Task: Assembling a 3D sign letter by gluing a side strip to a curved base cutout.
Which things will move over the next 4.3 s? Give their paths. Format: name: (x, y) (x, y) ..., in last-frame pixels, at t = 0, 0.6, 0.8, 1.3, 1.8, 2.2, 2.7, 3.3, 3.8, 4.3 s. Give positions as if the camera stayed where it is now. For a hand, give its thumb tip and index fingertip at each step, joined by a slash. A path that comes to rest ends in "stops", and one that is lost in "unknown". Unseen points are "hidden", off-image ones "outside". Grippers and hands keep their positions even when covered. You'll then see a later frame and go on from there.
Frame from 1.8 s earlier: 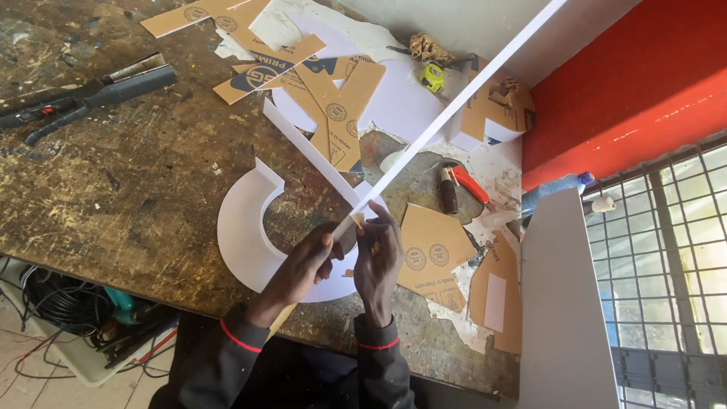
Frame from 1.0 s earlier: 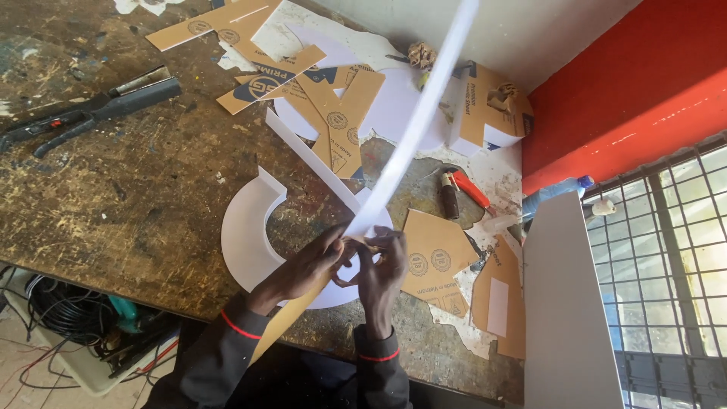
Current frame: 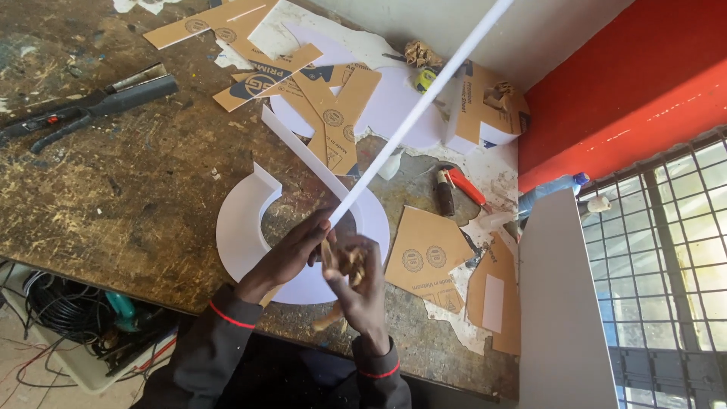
long white plastic strip: (381, 161) (370, 165) (344, 160) (324, 162) (333, 158) (381, 140) (365, 138) (350, 137) (284, 139) (291, 139)
brown backing paper: (341, 267) (295, 276) (271, 294) (305, 260) (261, 317) (295, 300) (301, 270) (316, 259) (276, 318) (268, 324)
left hand: (326, 223)/(346, 211) (298, 251)/(319, 231) (285, 237)/(310, 223) (292, 223)/(313, 205) (295, 236)/(310, 204) (305, 264)/(322, 289) (298, 253)/(307, 290) (309, 220)/(321, 242) (297, 225)/(315, 211) (267, 247)/(305, 278)
right hand: (326, 270)/(343, 245) (330, 229)/(331, 219) (309, 236)/(313, 218) (311, 277)/(302, 269) (298, 261)/(303, 245) (342, 241)/(341, 239) (333, 254)/(329, 254) (302, 276)/(319, 236) (296, 252)/(288, 244) (302, 249)/(296, 249)

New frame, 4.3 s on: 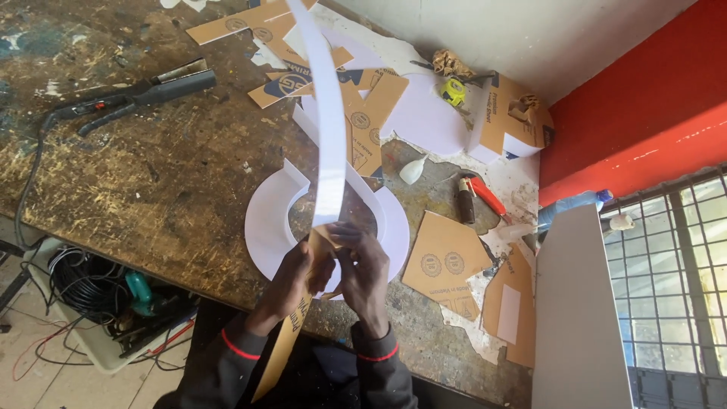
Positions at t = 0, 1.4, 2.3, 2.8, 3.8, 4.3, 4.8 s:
long white plastic strip: (332, 136) (341, 116) (356, 124) (370, 128) (355, 133) (314, 112) (317, 119)
brown backing paper: (299, 312) (311, 303) (311, 292) (322, 305) (309, 292) (354, 293) (390, 326)
left hand: (305, 238)/(335, 271) (317, 226)/(336, 253) (336, 213)/(348, 238) (341, 237)/(353, 207) (329, 199)/(337, 186) (301, 172)/(307, 155) (303, 177)/(316, 161)
right hand: (333, 243)/(328, 243) (342, 242)/(333, 232) (326, 250)/(330, 252) (341, 241)/(346, 241) (316, 253)/(320, 247) (362, 284)/(359, 284) (414, 308)/(408, 314)

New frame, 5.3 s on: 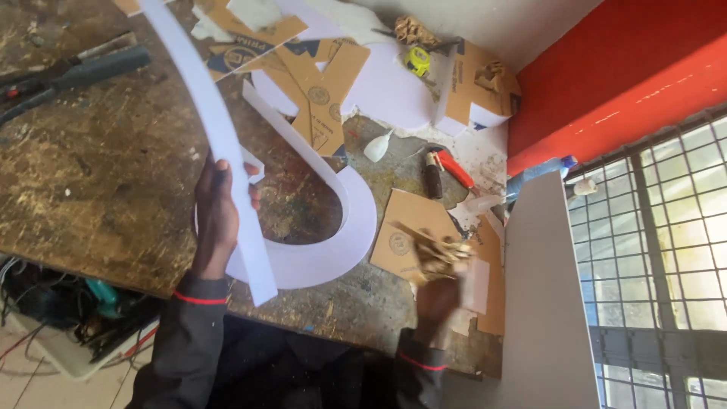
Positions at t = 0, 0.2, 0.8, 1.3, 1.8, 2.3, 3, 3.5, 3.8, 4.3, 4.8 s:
long white plastic strip: (207, 102) (209, 105) (193, 87) (187, 108) (176, 119) (162, 180) (262, 353) (186, 345) (181, 305) (195, 288) (158, 316)
brown backing paper: (437, 254) (358, 265) (451, 38) stops
left hand: (224, 159)/(241, 149) (225, 176)/(233, 149) (260, 189)/(239, 156) (250, 172)/(216, 134) (249, 186)/(194, 147) (319, 242)/(286, 196) (328, 293)/(330, 285) (289, 272)/(286, 258) (265, 268)/(275, 253) (285, 242)/(301, 222) (243, 231)/(256, 210)
right hand: (456, 264)/(457, 243) (364, 266)/(373, 242) (331, 195)/(326, 168) (325, 261)/(320, 242) (321, 266)/(324, 246) (345, 246)/(350, 232) (360, 237)/(363, 230) (353, 227)/(357, 221) (350, 209)/(353, 206) (334, 213)/(338, 210) (312, 256)/(316, 254)

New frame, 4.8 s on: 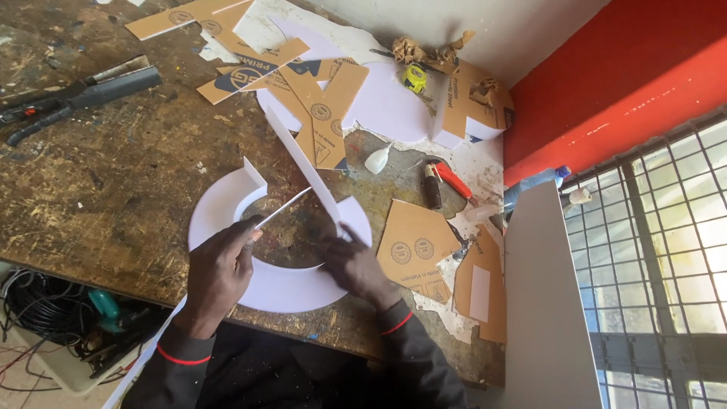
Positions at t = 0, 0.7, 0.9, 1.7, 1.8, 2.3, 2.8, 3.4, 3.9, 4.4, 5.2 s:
long white plastic strip: (170, 320) (167, 330) (165, 332) (145, 308) (123, 304) (106, 294) (151, 267) (187, 252) (169, 260) (166, 262) (119, 287)
white curved letter base with inner wall: (281, 248) (304, 223) (302, 229) (295, 210) (296, 206) (302, 213) (308, 226) (311, 224) (311, 224) (311, 224) (339, 230)
brown pentagonal sheet offcut: (416, 248) (416, 248) (416, 248) (416, 248) (416, 248) (416, 248) (416, 248) (415, 248) (420, 235) (470, 206) (458, 199)
left hand: (252, 239)/(265, 218) (266, 241)/(281, 226) (261, 240)/(278, 224) (271, 217)/(293, 196) (270, 209)/(290, 194) (269, 212)/(300, 194) (270, 214)/(296, 200) (264, 216)/(298, 199) (269, 212)/(295, 196) stops
right hand: (317, 264)/(322, 262) (279, 237)/(286, 236) (289, 275)/(291, 244) (264, 238)/(270, 228) (276, 231)/(280, 223) (323, 242)/(332, 247) (312, 268)/(314, 266) (394, 289)/(430, 258) (415, 276)/(438, 261) (462, 243)/(474, 232) (335, 279)/(340, 271)

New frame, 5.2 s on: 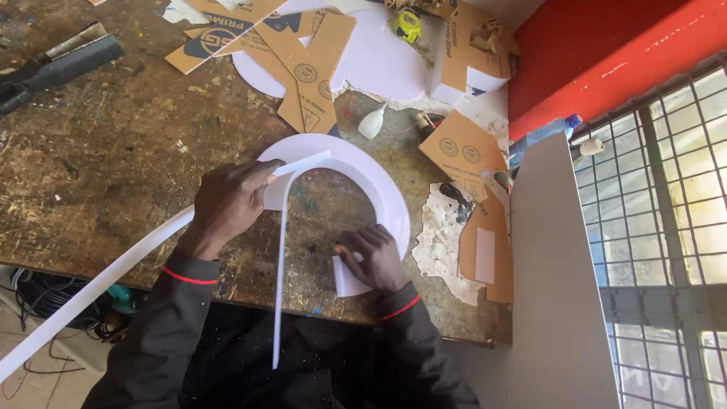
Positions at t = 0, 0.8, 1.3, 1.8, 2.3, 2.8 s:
long white plastic strip: (108, 277) (144, 240) (152, 229) (176, 222) stops
white curved letter base with inner wall: (335, 199) (387, 202) (376, 200) (378, 198) (374, 196) (367, 195)
left hand: (257, 183)/(280, 162) (282, 205)/(307, 197) (288, 209)/(312, 201) (295, 209)/(326, 207) (314, 212)/(323, 203) (311, 209)/(335, 206)
right hand: (335, 249)/(340, 241) (343, 225)/(361, 192) (340, 237)/(349, 202) (342, 240)/(348, 204) (338, 232)/(345, 200) (346, 206)/(349, 199)

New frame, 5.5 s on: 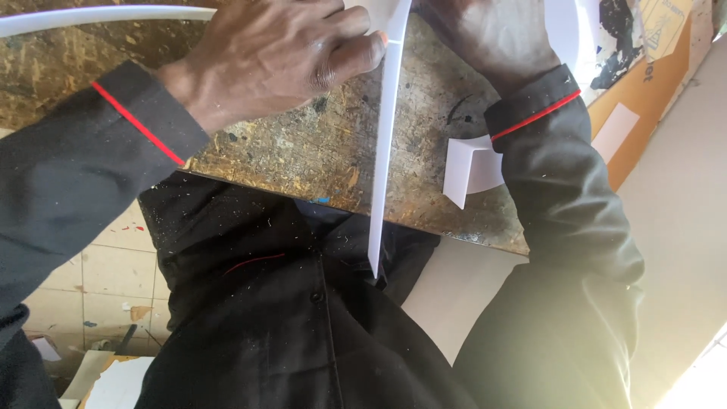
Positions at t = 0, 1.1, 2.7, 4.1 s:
long white plastic strip: (102, 14) (83, 33) (52, 22) (82, 18)
left hand: (366, 46)/(349, 30) (351, 47)/(376, 48) (345, 46)/(379, 47) (345, 59)/(375, 56)

